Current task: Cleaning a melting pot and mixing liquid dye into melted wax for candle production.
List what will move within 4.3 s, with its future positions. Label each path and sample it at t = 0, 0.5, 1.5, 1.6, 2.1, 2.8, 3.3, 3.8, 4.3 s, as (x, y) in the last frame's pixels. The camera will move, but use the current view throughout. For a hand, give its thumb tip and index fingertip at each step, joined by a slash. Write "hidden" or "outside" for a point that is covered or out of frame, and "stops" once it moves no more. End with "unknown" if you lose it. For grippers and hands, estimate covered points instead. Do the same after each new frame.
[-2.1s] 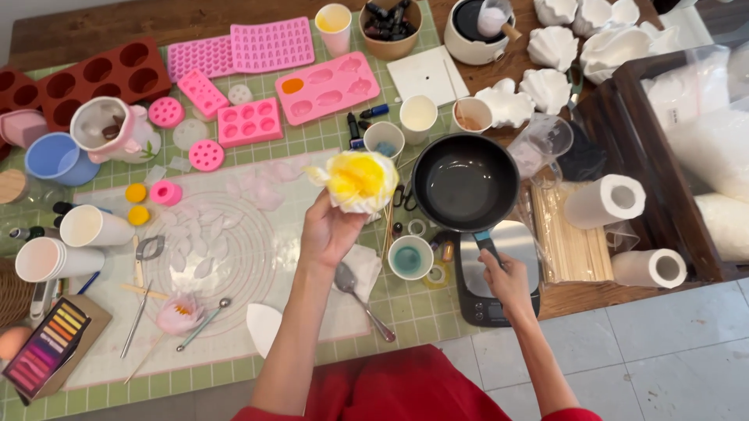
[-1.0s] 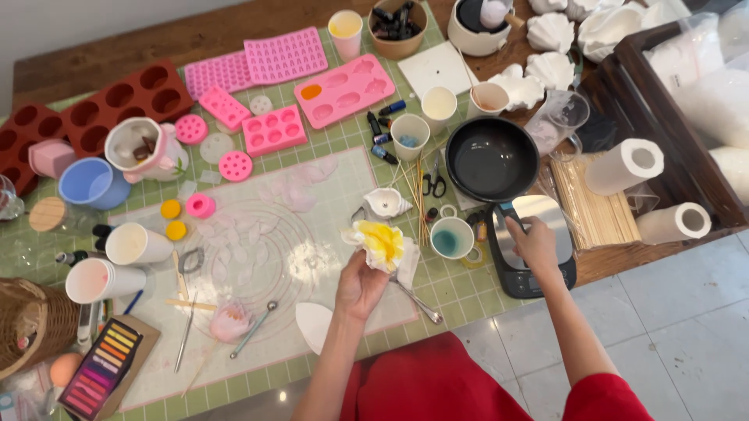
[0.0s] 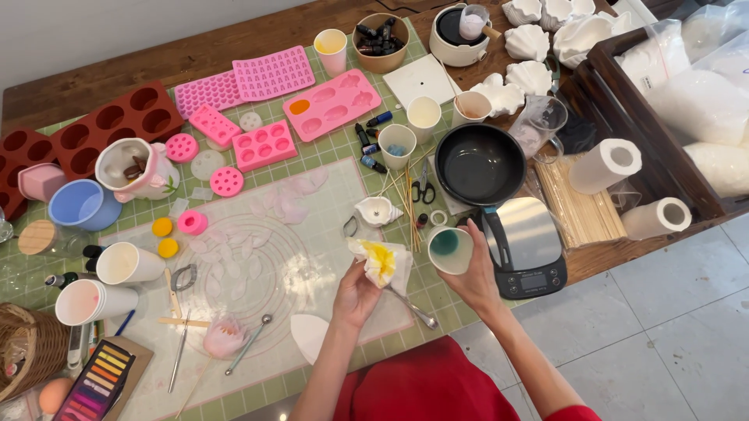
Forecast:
crumpled yellow-stained tissue: (378, 260) (487, 258) (543, 268) (564, 256) stops
paper cup of teal wax: (451, 250) (506, 221) (555, 181) (557, 177) (529, 200) (410, 231) (446, 227) (443, 234) (443, 234)
smaller paper towel roll: (657, 219) (657, 219) (657, 219) (657, 219) (657, 219) (666, 234) (631, 189) (555, 208) (624, 140)
left hand: (364, 261)/(369, 245) (420, 276)/(413, 261) (440, 290)/(430, 278) (434, 288)/(425, 278) (574, 218)/(522, 161) (440, 239)/(399, 214) (481, 224)/(447, 201) (572, 218)/(523, 182) (649, 278)/(636, 256)
right hand: (437, 266)/(471, 220) (502, 238)/(556, 192) (579, 187)/(606, 129) (593, 173)/(606, 124) (567, 208)/(580, 149) (693, 230)/(680, 207) (681, 185)/(665, 163) (572, 208)/(573, 183) (629, 160)/(632, 135)

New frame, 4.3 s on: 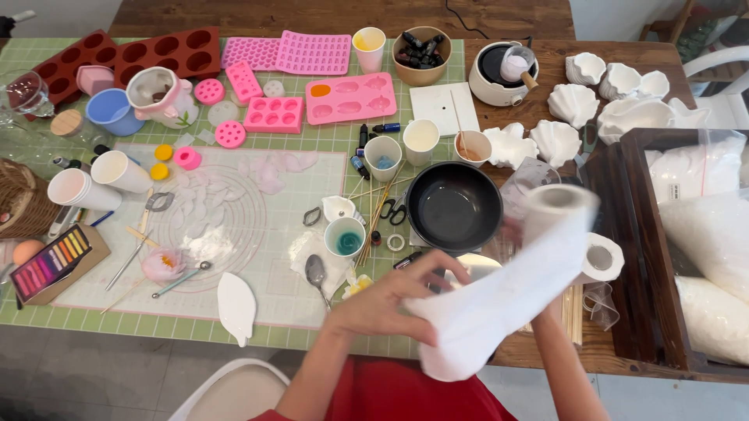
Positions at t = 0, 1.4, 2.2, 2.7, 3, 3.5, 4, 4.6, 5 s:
black frying pan: (453, 207) (453, 207) (453, 207) (457, 216) (455, 215) (440, 215) (455, 205) (461, 195) (458, 187)
smaller paper towel roll: (557, 214) (560, 315) (567, 293) stops
white paper towel sheet: (486, 310) (351, 225) (353, 178) (440, 181) (438, 194) (469, 216) (439, 167) (463, 157) (480, 167)
left hand: (435, 341)/(450, 319) (263, 177)/(283, 171) (328, 169)/(320, 160) (428, 176)/(433, 165) (442, 210)/(449, 196) (456, 230)/(472, 224) (444, 194)/(448, 183) (462, 178)/(473, 166) (478, 189)/(486, 184)
right hand: (540, 234)/(562, 212) (579, 312)/(590, 288) (457, 299)/(456, 295) (441, 278)/(434, 298) (461, 280)/(454, 302) (472, 291)/(485, 319) (485, 285)/(498, 317) (485, 282)/(496, 308) (482, 278)/(494, 304)

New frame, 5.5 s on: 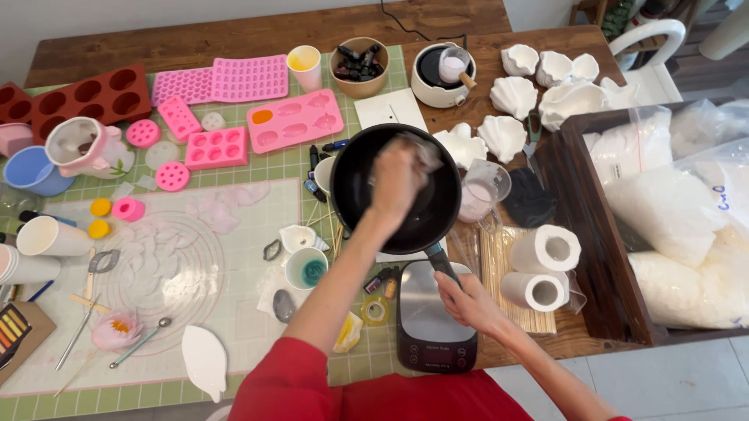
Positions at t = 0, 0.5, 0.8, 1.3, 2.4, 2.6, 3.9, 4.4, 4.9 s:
black frying pan: (396, 189) (406, 190) (401, 198) (399, 195) (390, 205) (390, 206) (421, 224) (424, 216) (412, 214)
white paper towel sheet: (415, 158) (426, 220) (378, 158) (442, 187) (431, 198) (388, 174) (336, 251) (347, 301) (344, 303)
left hand: (415, 170)/(421, 165) (421, 223)/(423, 217) (388, 185)/(391, 168) (449, 205)/(454, 179) (427, 216)/(436, 202) (385, 196)/(391, 180) (327, 252)/(335, 237) (358, 324)/(360, 307) (360, 324)/(358, 317)
right hand: (439, 275)/(455, 300) (446, 274)/(459, 300) (445, 280)/(462, 304) (438, 278)/(456, 305) (436, 283)/(450, 307) (436, 284)/(449, 309) (456, 291)/(469, 314) (454, 279)/(463, 299) (435, 274)/(435, 298)

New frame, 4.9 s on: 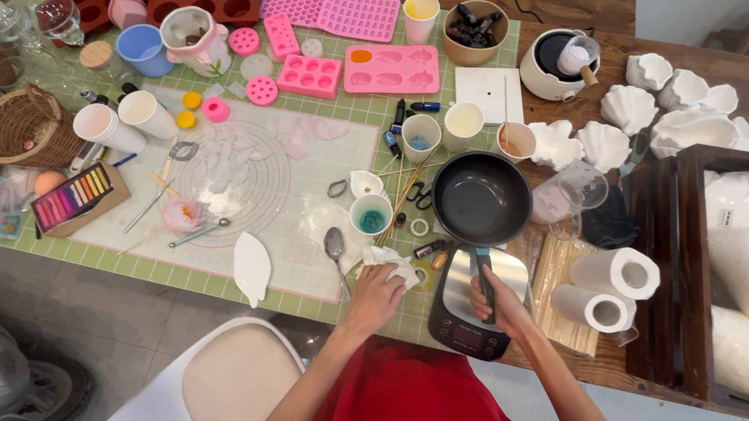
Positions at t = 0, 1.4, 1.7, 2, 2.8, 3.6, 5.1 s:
black frying pan: (482, 200) (467, 180) stops
paper cup of teal wax: (371, 215) (459, 214) (461, 213) (459, 185) (530, 207) (539, 230) (536, 231)
left hand: (403, 288)/(402, 282) (434, 186)/(430, 187) (437, 183)/(431, 185) (438, 161)/(430, 169) (333, 246)/(328, 249) (344, 274)/(334, 290) (386, 222)/(383, 220)
right hand: (487, 265)/(480, 287) (490, 185)/(457, 179) (491, 186)/(459, 180) (503, 213)/(468, 175) (551, 224)/(517, 193) (550, 243)/(520, 212) (551, 241)/(517, 217)

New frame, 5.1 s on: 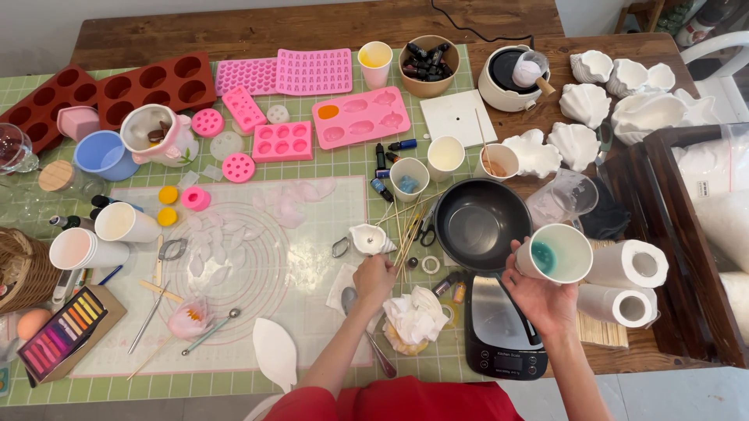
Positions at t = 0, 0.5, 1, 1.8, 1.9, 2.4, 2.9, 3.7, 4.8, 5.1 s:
paper cup of teal wax: (555, 254) (547, 251) (545, 251) (536, 255) (531, 253) (534, 246) (533, 238) (534, 243) (537, 242) (541, 244)
thin wooden skewer: hidden (405, 239) (397, 224) (398, 215) (397, 215) (417, 243) (522, 229) (528, 240) (542, 246) (547, 243)
left hand: (393, 268)/(389, 267) (402, 268)/(394, 264) (397, 256)/(395, 251) (401, 236)/(400, 237) (401, 234)/(399, 234) (429, 200)/(427, 194) (484, 248)/(485, 243) (494, 248)/(489, 249) (528, 278)/(519, 276) (520, 253)/(519, 251)
right hand: (572, 261)/(528, 240) (566, 256)/(522, 236) (561, 253)/(518, 236) (552, 253)/(516, 238) (552, 254)/(512, 238) (552, 241)/(526, 230) (563, 219)/(536, 217) (555, 224)/(534, 223) (544, 236)/(523, 231) (544, 233)/(531, 223)

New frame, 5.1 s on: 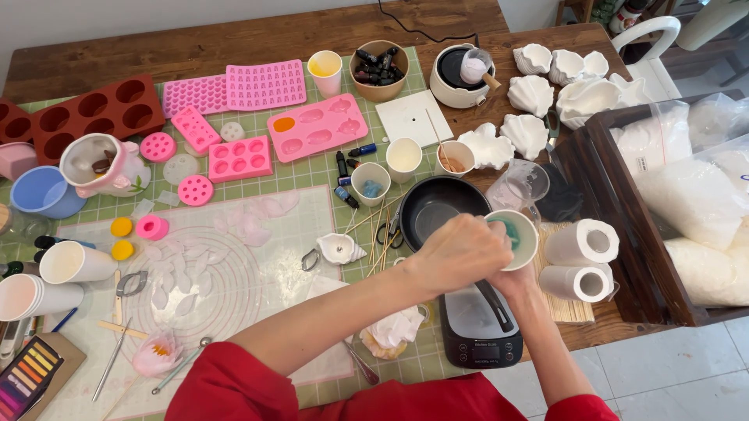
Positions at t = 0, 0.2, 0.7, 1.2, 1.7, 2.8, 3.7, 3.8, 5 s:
paper cup of teal wax: (509, 239) (507, 241) (505, 239) (503, 243) (504, 243) (491, 243) (500, 244) (501, 244) (495, 247)
thin wooden skewer: (511, 239) (502, 239) (504, 243) (507, 247) (510, 251) (484, 237) (496, 240) (493, 235) hidden
left hand: (487, 251)/(485, 248) (477, 245)/(474, 241) (487, 268)/(482, 263) (492, 267)/(487, 262) (486, 274)/(484, 265) (458, 250)/(454, 249) (468, 261)/(469, 256) (466, 253)/(470, 240) (467, 249)/(466, 253)
right hand: (511, 228)/(498, 219) (513, 228)/(498, 219) (508, 233)/(496, 230) (505, 236)/(491, 234) (515, 235)/(498, 228) (510, 221)/(489, 222) stops

